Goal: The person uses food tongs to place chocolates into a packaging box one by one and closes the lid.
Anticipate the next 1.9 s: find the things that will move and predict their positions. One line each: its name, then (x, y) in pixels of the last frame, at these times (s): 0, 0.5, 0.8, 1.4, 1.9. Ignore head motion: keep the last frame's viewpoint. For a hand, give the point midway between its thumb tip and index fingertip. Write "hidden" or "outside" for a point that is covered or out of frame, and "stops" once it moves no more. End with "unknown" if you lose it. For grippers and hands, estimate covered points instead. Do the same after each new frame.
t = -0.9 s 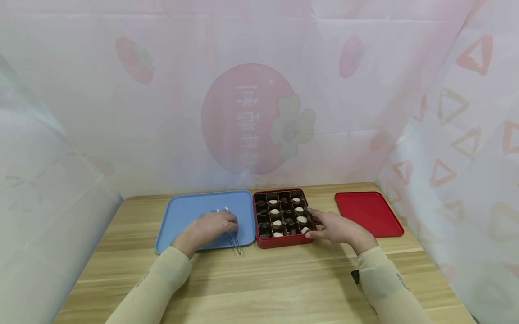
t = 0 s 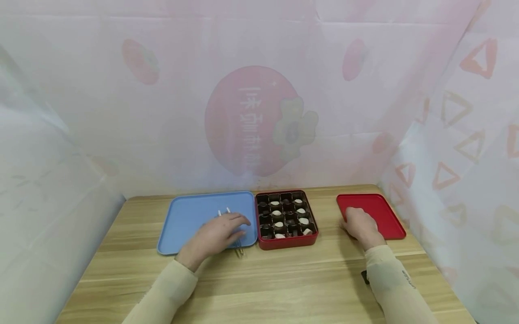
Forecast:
red square tin lid: (371, 216) (371, 216) (368, 208) (350, 182) hidden
left hand: (242, 228) (244, 226) (245, 223) (249, 214) unknown
right hand: (338, 223) (341, 224) (346, 216) (358, 185) unknown

